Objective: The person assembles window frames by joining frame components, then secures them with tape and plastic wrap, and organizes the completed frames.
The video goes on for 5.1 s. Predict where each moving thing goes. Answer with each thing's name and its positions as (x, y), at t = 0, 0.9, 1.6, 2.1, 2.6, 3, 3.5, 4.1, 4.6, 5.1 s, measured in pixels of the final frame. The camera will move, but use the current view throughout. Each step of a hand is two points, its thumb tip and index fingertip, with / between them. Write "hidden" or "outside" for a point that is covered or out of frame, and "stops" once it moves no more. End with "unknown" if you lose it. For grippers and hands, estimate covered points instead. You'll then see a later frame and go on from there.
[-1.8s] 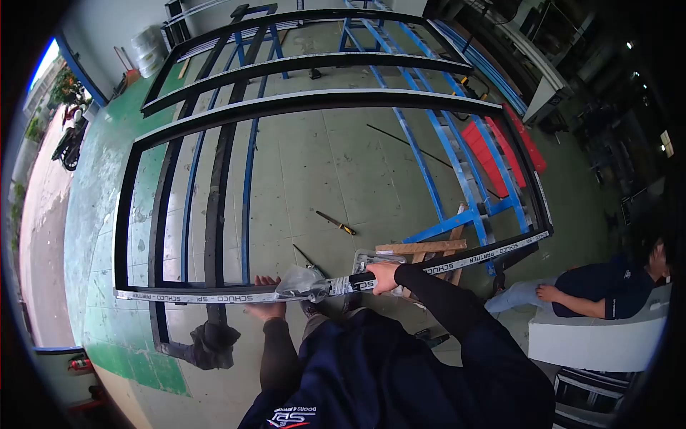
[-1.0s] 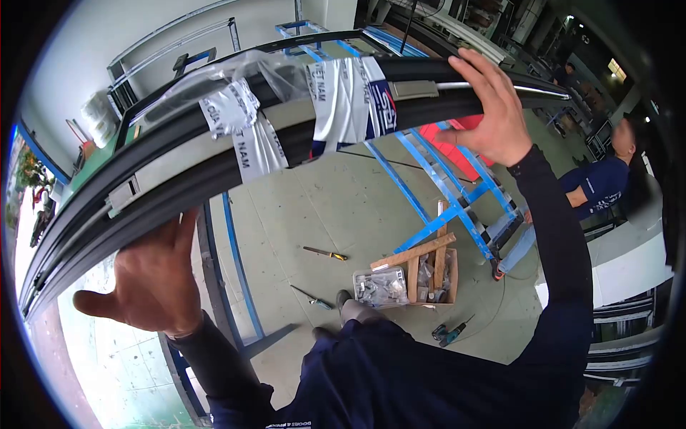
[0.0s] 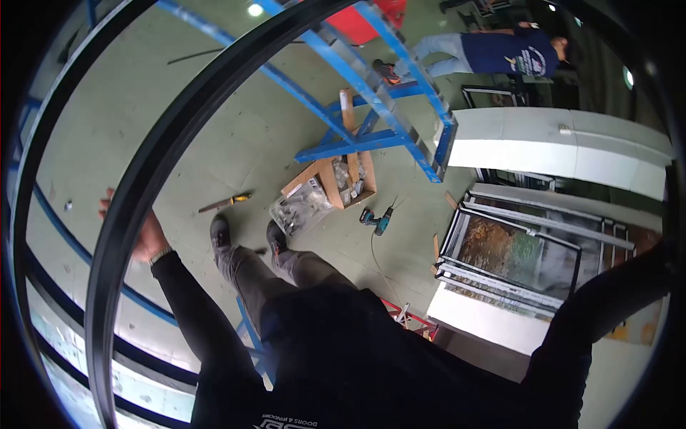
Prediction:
black aluminium window frame: (523, 389) (568, 350) (519, 349) (518, 335) (531, 306) (540, 285) (535, 266) (530, 265) (526, 262) (524, 263)

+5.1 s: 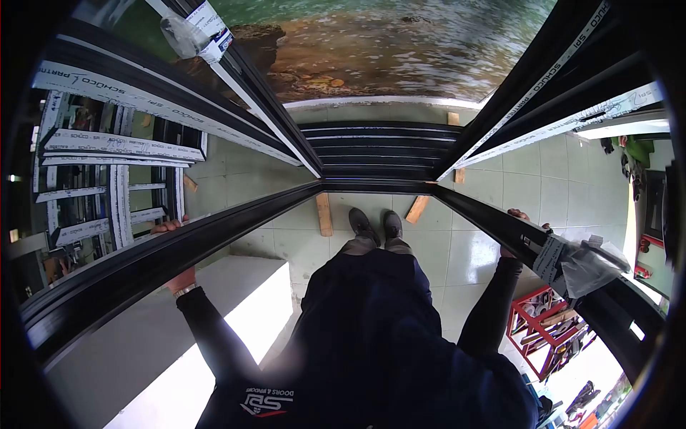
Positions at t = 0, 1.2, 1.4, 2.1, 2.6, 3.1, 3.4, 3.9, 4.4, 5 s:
black aluminium window frame: (541, 252) (567, 201) (573, 198) (615, 126) (614, 113) (606, 118) (595, 120) (573, 157) (564, 159) (586, 114)
left hand: (155, 240)/(165, 231) (154, 182)/(180, 156) (138, 196)/(161, 153) (173, 97)/(157, 88) (173, 90)/(153, 79) (158, 97)/(138, 93) (163, 93)/(145, 87) (124, 171)/(158, 121) (109, 184)/(138, 130) (150, 132)/(139, 124)
right hand: (540, 228)/(520, 215) (554, 192)/(540, 180) (598, 209)/(582, 182) (618, 129)/(634, 132) (615, 121)/(629, 135) (615, 111)/(625, 125) (609, 108)/(619, 123) (632, 180)/(615, 145) (628, 191)/(608, 141) (585, 125)/(592, 108)

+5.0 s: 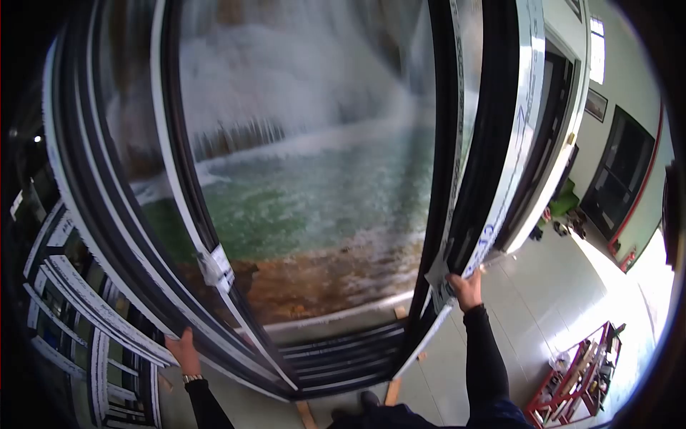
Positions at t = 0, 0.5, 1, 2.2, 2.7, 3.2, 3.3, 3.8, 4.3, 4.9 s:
black aluminium window frame: (452, 268) (454, 274) (450, 291) (448, 288) (449, 283) (445, 292) stops
left hand: (187, 328)/(175, 318) (185, 335)/(176, 325) (181, 337)/(169, 328) (178, 331)/(164, 323) (188, 341)/(166, 334) unknown

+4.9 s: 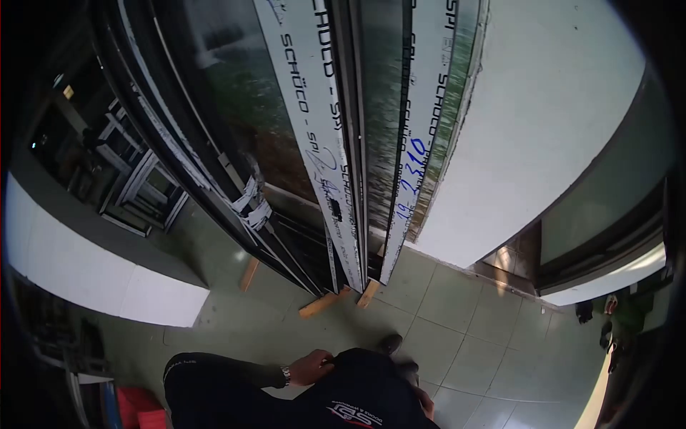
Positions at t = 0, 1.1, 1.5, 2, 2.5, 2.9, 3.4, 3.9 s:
left hand: (337, 371)/(336, 358) (503, 394)/(501, 386) (453, 363)/(448, 360) (440, 372)/(444, 362) (437, 376)/(441, 369) (443, 375)/(448, 363) (451, 367)/(449, 362) (444, 365)/(441, 365)
right hand: (418, 400)/(422, 391) (510, 400)/(507, 393) (480, 382)/(479, 373) (469, 372)/(464, 371) (471, 382)/(472, 378) (476, 379)/(475, 373) (471, 378)/(465, 369) (474, 387)/(476, 379)

